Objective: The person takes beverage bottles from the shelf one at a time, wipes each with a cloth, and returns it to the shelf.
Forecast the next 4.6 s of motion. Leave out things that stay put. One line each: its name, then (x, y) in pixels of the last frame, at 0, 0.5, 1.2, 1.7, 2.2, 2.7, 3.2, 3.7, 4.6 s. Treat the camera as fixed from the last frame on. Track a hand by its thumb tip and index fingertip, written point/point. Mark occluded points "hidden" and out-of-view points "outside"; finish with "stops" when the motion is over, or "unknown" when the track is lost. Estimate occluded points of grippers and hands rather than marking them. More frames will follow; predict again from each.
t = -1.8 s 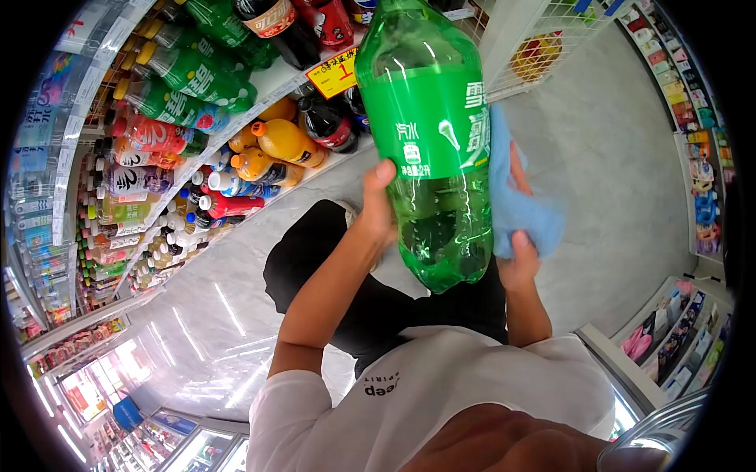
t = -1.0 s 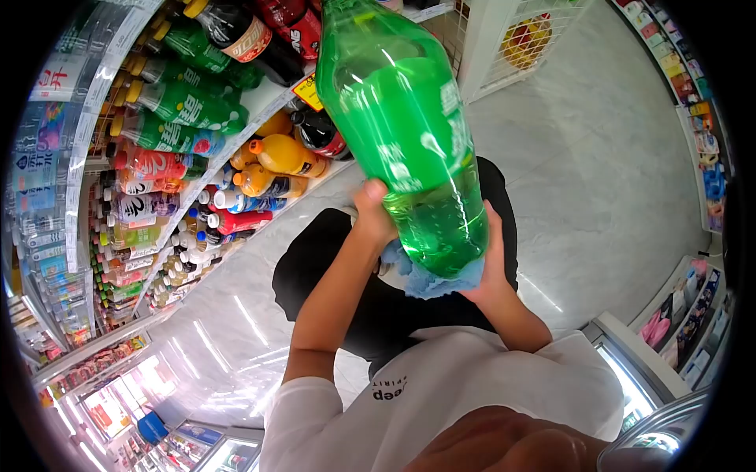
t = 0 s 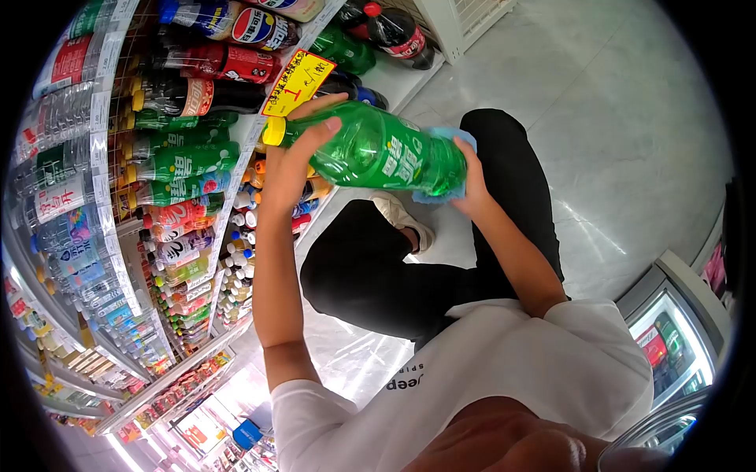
large green Sprite bottle: (372, 150) (391, 110) (383, 79) (383, 76) (375, 68) (375, 69) (355, 58) stops
blue cleaning cloth: (455, 159) (411, 148) (393, 105) (390, 102) (387, 103) (410, 117) (452, 75) (490, 48) (489, 105)
left hand: (337, 124)/(345, 101) (392, 99)/(384, 76) (395, 78)/(386, 54) (391, 72)/(381, 51) (376, 56)/(345, 49) (361, 46)/(323, 45) (390, 109)/(370, 96) (436, 73)/(396, 63) (407, 44)/(367, 32)
right hand: (457, 139)/(434, 142) (425, 110)/(404, 115) (403, 71)/(385, 79) (404, 69)/(387, 76) (393, 73)/(384, 82) (421, 88)/(409, 94) (458, 54)/(450, 62) (490, 51)/(506, 56) (488, 93)/(488, 102)

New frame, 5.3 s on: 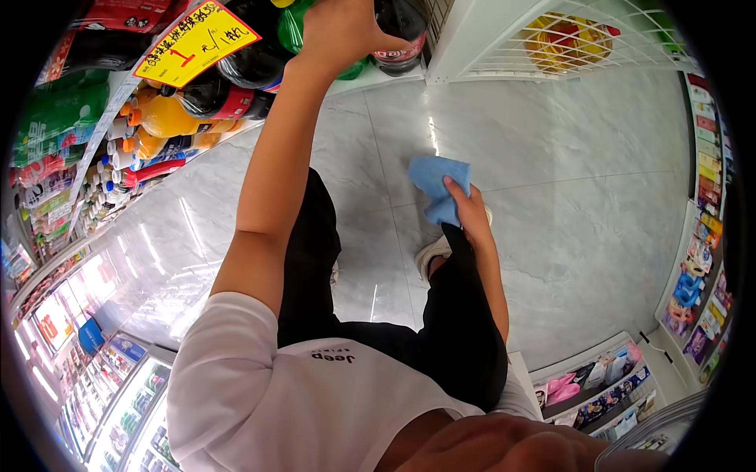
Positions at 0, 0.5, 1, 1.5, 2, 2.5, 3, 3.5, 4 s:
large Coca-Cola bottle: (399, 35) (411, 36) (404, 38) (402, 38) (404, 39) (404, 38) (385, 36) (380, 121) (361, 163)
blue cleaning cloth: (438, 184) (441, 186) (442, 183) (441, 182) (436, 181) (434, 182) (440, 181) (461, 171) (471, 165)
left hand: (407, 41)/outside (429, 58)/outside (432, 71)/(394, 4) (433, 76)/(380, 3) (424, 80)/(378, 13) (426, 76)/(384, 18) (424, 81)/(393, 32) (414, 192)/(401, 122) (391, 214)/(397, 147)
right hand: (448, 178)/(440, 181) (452, 179)/(443, 181) (452, 175)/(443, 177) (451, 174)/(443, 175) (446, 173)/(439, 175) (445, 173)/(436, 175) (454, 175)/(444, 174) (482, 157)/(454, 143) (482, 160)/(457, 154)

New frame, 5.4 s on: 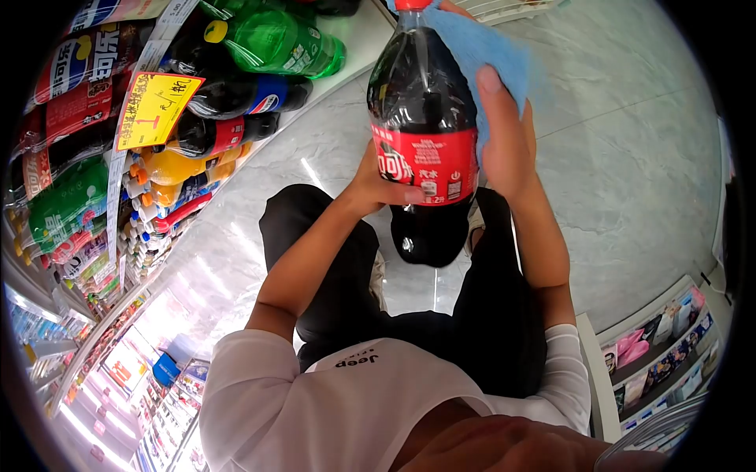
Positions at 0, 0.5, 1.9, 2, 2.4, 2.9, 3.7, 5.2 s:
large Coca-Cola bottle: (424, 136) (433, 147) (396, 112) (397, 115) (413, 129) (369, 112) (411, 129) (402, 135)
blue cleaning cloth: (487, 61) (498, 98) (477, 157) (471, 164) (469, 222) (498, 154) (476, 74) (464, 229)
left hand: (419, 197)/(427, 130) (405, 218)/(434, 145) (403, 164)/(402, 113) (400, 174)/(402, 116) (394, 223)/(413, 169) (415, 188)/(399, 133) (446, 189)/(428, 108) (330, 185)/(384, 126)
right hand: (490, 70)/(452, 26) (501, 132)/(467, 60) (478, 153)/(450, 132) (466, 151)/(434, 150) (457, 160)/(431, 161) (490, 155)/(467, 139) (430, 162)/(420, 111) (452, 152)/(425, 155)

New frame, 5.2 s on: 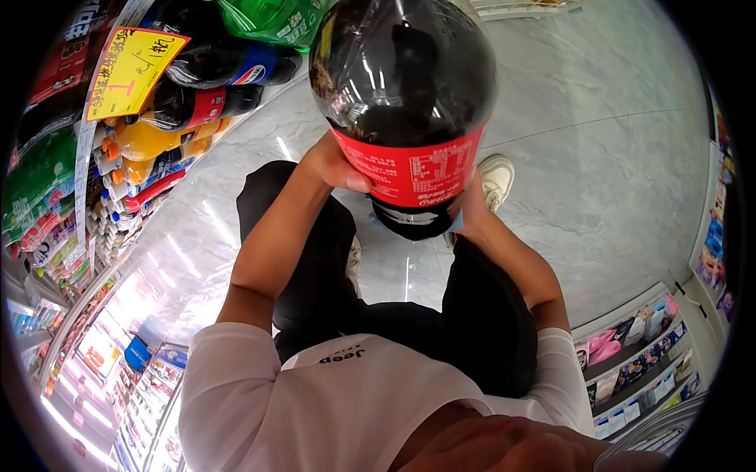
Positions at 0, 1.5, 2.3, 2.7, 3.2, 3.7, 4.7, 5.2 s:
large Coca-Cola bottle: (406, 118) (409, 79) (409, 80) (424, 113) (446, 110) (449, 116) (389, 74) (441, 110)
blue cleaning cloth: (456, 222) (511, 156) (485, 106) (505, 92) (545, 69) (540, 117) (473, 143) hidden
left hand: (322, 166)/(385, 106) (413, 129)/(418, 81) (415, 126)/(425, 94) (445, 182)/(450, 119) (448, 177)/(438, 102) (428, 188)/(431, 105) (423, 134)/(401, 79) (397, 215)/(419, 123)
right hand: (449, 141)/(420, 141) (507, 147)/(493, 110) (441, 173)/(441, 124) (460, 152)/(482, 61) (541, 60)/(496, 22) (520, 115)/(480, 77) (467, 144)/(456, 111) (468, 142)/(439, 135)

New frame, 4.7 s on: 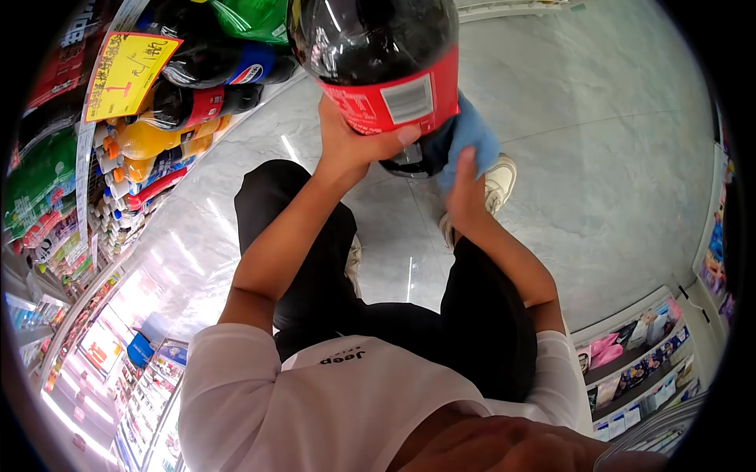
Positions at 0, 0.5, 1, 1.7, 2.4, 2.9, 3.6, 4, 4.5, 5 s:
large Coca-Cola bottle: (380, 71) (436, 107) (447, 92) (384, 69) (464, 122) (482, 172) (475, 179) (428, 106) (408, 93) (435, 154)
blue cleaning cloth: (470, 142) hidden hidden (486, 137) (559, 125) (587, 106) (547, 109) (496, 138) (434, 197) (474, 154)
left hand: (416, 132)/(394, 76) (391, 215)/(413, 120) (435, 217)/(430, 101) (372, 109)/(385, 65) (455, 210)/(452, 102) (447, 234)/(470, 145) (448, 230)/(468, 142) (425, 177)/(423, 103) (424, 178)/(408, 94) (432, 240)/(447, 132)
right hand: (464, 142)/(454, 108) (466, 140)/(436, 134) (501, 141)/(460, 119) (460, 187)/(480, 114) (560, 158)/(533, 67) (658, 142)/(562, 66) (626, 115)/(576, 116) (528, 104)/(489, 95) (454, 121)/(415, 118) (478, 129)/(443, 123)

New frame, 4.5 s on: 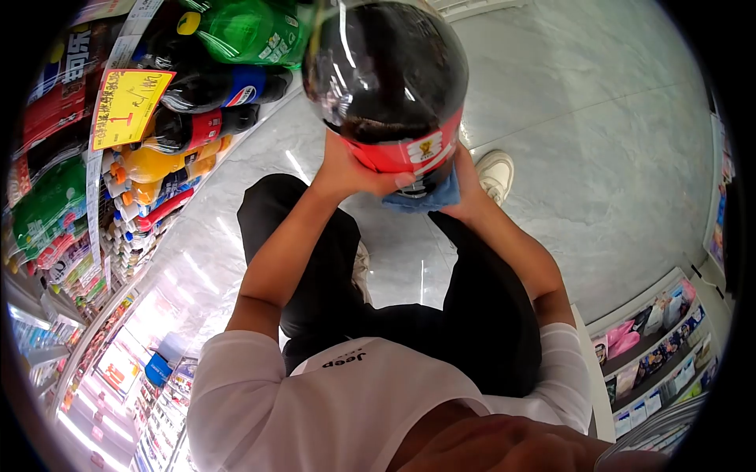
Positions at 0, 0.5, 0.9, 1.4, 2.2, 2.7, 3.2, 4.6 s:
large Coca-Cola bottle: (390, 100) (422, 156) (384, 137) (357, 91) outside outside outside outside
blue cleaning cloth: (428, 198) (463, 152) (488, 118) (454, 136) (452, 152) (451, 150) (448, 149) (404, 170)
left hand: (410, 180)/(389, 101) (424, 239)/(422, 133) (374, 197)/(352, 61) (350, 71)/(341, 32) outside outside outside (409, 184)/(418, 152)
right hand: (439, 122)/(402, 123) (464, 128)/(431, 125) (493, 116)/(465, 109) (457, 112)/(441, 113) (464, 131)/(450, 132) (465, 129)/(448, 131) (461, 127)/(444, 130) (397, 177)/(422, 171)

